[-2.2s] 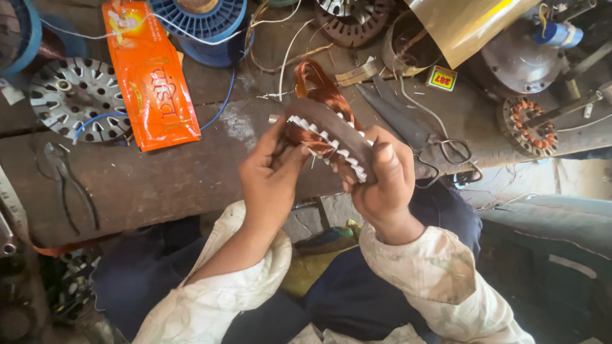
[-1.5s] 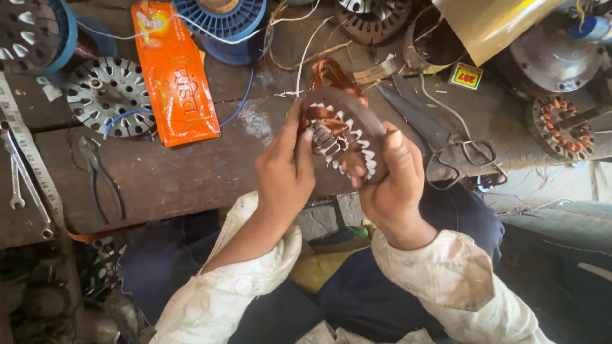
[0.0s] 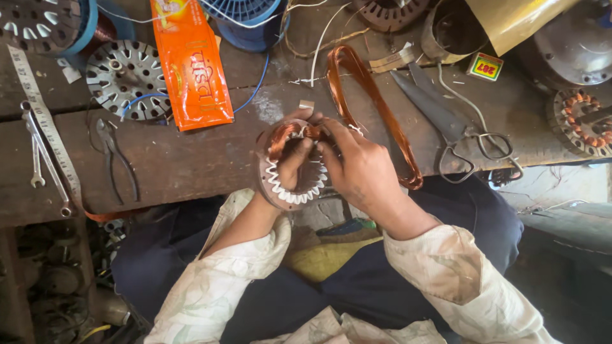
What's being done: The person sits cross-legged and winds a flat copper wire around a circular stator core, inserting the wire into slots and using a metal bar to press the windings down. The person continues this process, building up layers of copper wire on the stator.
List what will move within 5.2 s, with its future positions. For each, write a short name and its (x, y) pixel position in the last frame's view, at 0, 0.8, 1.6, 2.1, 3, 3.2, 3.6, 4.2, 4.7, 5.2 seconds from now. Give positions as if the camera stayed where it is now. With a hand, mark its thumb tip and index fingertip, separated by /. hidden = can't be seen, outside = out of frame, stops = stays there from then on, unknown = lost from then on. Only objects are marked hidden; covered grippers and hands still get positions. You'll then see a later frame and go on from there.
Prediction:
ring-shaped stator core: (293, 164) (278, 155) (278, 146) (273, 145) stops
copper wire coil: (373, 113) (373, 113) (373, 113) (357, 95) (367, 110) (367, 112) (365, 115) (367, 127) (361, 125) (361, 128)
copper wire coil: (373, 113) (373, 113) (373, 113) (357, 95) (371, 111) (373, 112) (369, 115) (379, 121) (375, 126) (375, 126)
left hand: (307, 140)/(308, 115) (291, 134)/(287, 114) (169, 106)/(162, 86) (225, 139)/(216, 135) (370, 165)/(365, 148) (360, 142)/(356, 124) (368, 141)/(367, 133) (376, 149)/(366, 116) (359, 134)/(367, 118) (359, 134)/(367, 129)
right hand: (323, 147)/(328, 121) (288, 206)/(276, 174) (286, 192)/(270, 166) (362, 143)/(378, 134) (384, 150)/(383, 123) (380, 156)/(379, 135) (374, 157)/(377, 125) (377, 151)/(375, 116) (409, 104)/(434, 88) (388, 151)/(389, 135)

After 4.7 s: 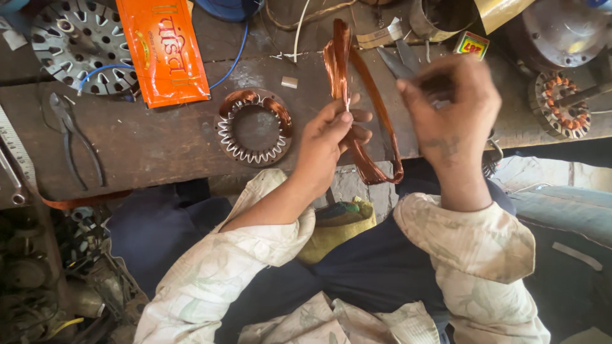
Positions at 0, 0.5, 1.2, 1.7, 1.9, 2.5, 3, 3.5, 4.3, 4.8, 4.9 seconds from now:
copper wire coil: (348, 105) (348, 108) (350, 116) (346, 148) (331, 155) (344, 152) (342, 145) (337, 146) (366, 118) (348, 132) (348, 134)
left hand: (346, 116)/(356, 98) (346, 116)/(355, 110) (353, 140)/(363, 125) (336, 167)/(357, 155) (328, 163)/(348, 161) (331, 166)/(338, 153) (301, 164)/(314, 170) (300, 153)/(311, 164) (287, 140)/(298, 147) (282, 146)/(282, 155) (280, 147)/(277, 156)
right hand: (399, 82)/(425, 64) (376, 133)/(377, 116) (409, 145)/(396, 112) (366, 143)/(342, 116) (355, 162)/(341, 145) (366, 140)/(359, 132) (367, 134)/(366, 125) (368, 118)/(368, 107) (325, 185)/(321, 123) (341, 111)/(335, 99) (333, 122)/(327, 112)

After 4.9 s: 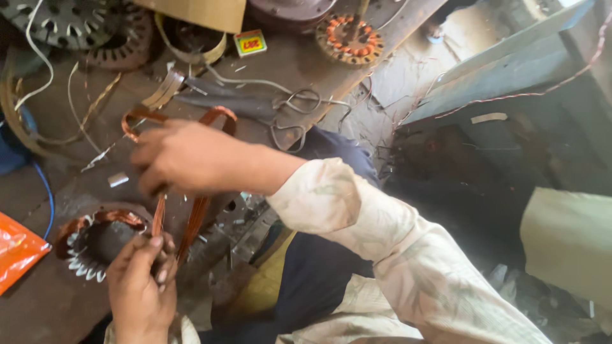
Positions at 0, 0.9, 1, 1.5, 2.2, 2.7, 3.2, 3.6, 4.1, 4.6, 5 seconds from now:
copper wire coil: (184, 196) (158, 214) (158, 212) (164, 212) (155, 210) (144, 250) (134, 306) (168, 307) (190, 313) (200, 301) (214, 302)
left hand: (154, 242)/(158, 251) (122, 273)/(112, 265) (108, 275)/(103, 266) (114, 276)/(112, 264) (95, 297)/(92, 285) (92, 332)/(89, 318) outside outside outside outside outside
right hand: (167, 195)/(154, 191) (176, 199)/(164, 190) (183, 195)/(166, 190) (171, 168)/(157, 155) (166, 228)/(165, 214) (148, 190)/(155, 182) (134, 229)/(137, 213) (201, 326)/(200, 312) outside/(197, 329) (191, 332)/(199, 307) (163, 295)/(177, 268)

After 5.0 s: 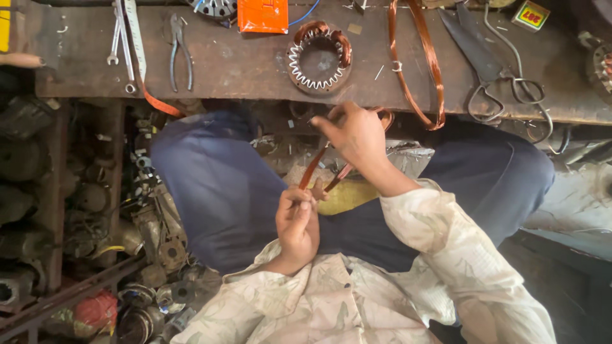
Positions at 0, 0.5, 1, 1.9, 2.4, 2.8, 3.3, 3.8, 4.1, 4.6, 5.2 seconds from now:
copper wire coil: (337, 156) (336, 148) (361, 136) (346, 58) (351, 67) (366, 75) (361, 85) (361, 83) (353, 86) (343, 83) (346, 76)
left hand: (307, 205)/(307, 199) (292, 190)/(292, 186) (279, 175)/(278, 169) (270, 43)/(275, 35) (279, 62)/(273, 55) (292, 77)/(294, 74) (290, 79)/(293, 75) (337, 68)/(327, 36) (343, 86)/(341, 67) (302, 83)/(297, 80) (276, 75)/(281, 86)
right hand: (317, 121)/(335, 118) (376, 160)/(374, 157) (435, 130)/(449, 125) (388, 86)/(382, 72) (394, 78)/(396, 73) (344, 135)/(333, 96) (371, 104)/(367, 81) (361, 87)/(363, 81) (353, 94)/(360, 89) (360, 88)/(353, 79) (370, 83)/(365, 72)

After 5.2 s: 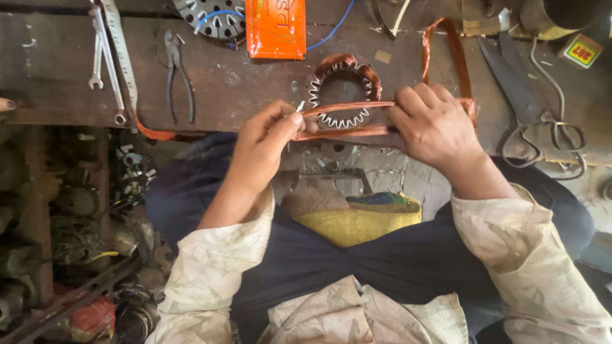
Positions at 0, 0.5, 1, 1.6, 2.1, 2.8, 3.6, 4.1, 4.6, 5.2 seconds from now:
ring-shaped stator core: (343, 92) (343, 92) (343, 92) (343, 92) (343, 92) (343, 91) (366, 86) (374, 94) (368, 122) (369, 118)
copper wire coil: (375, 118) (374, 118) (409, 150) (427, 144) (436, 152) (435, 143) (462, 141) (463, 139) (442, 141) (356, 129)
left hand: (297, 117)/(301, 127) (280, 105)/(296, 128) (328, 130)/(347, 145) (354, 149)/(358, 158) (345, 134)/(356, 136) (312, 85)/(293, 71) (367, 86)/(334, 83) (352, 122)/(332, 85) (348, 118)/(348, 96) (334, 133)/(346, 104)
right hand: (398, 123)/(394, 112) (393, 139)/(383, 108) (370, 137)/(360, 120) (397, 147)/(381, 132) (367, 170)/(378, 129) (386, 142)/(380, 132) (410, 143)/(399, 131) (406, 128)/(397, 111) (374, 136)/(377, 130) (380, 136)/(377, 126)

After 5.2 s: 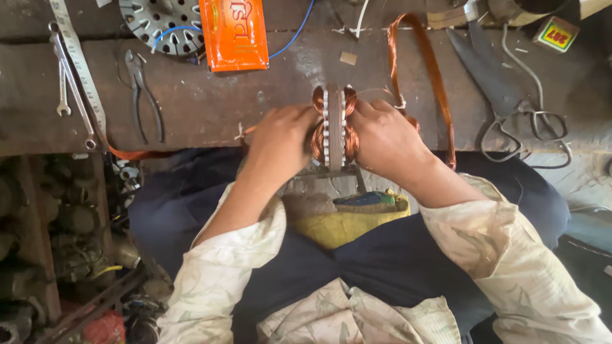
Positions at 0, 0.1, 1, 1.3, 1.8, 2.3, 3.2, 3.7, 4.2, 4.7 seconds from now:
ring-shaped stator core: (335, 127) (337, 126) (316, 114) (314, 114) (314, 110) (314, 109) (314, 109) (314, 112) (313, 107) (315, 102)
copper wire coil: (330, 136) (329, 135) (337, 141) (337, 141) (335, 140) (333, 139) (239, 122) (240, 119) stops
left hand: (309, 143)/(316, 112) (319, 134)/(323, 111) (312, 121)/(310, 96) (310, 121)/(313, 90) (307, 109)/(309, 97) (309, 111)/(311, 93) (299, 120)/(302, 91) (301, 127)/(303, 92) (303, 119)/(304, 104) (305, 113)/(303, 82)
right hand: (356, 140)/(352, 131) (352, 142)/(346, 129) (351, 117)/(350, 111) (350, 113)/(351, 108) (352, 108)/(348, 101) (348, 104)/(346, 101) (342, 114)/(339, 92) (346, 109)/(342, 96) (348, 102)/(338, 95) (350, 99)/(343, 90)

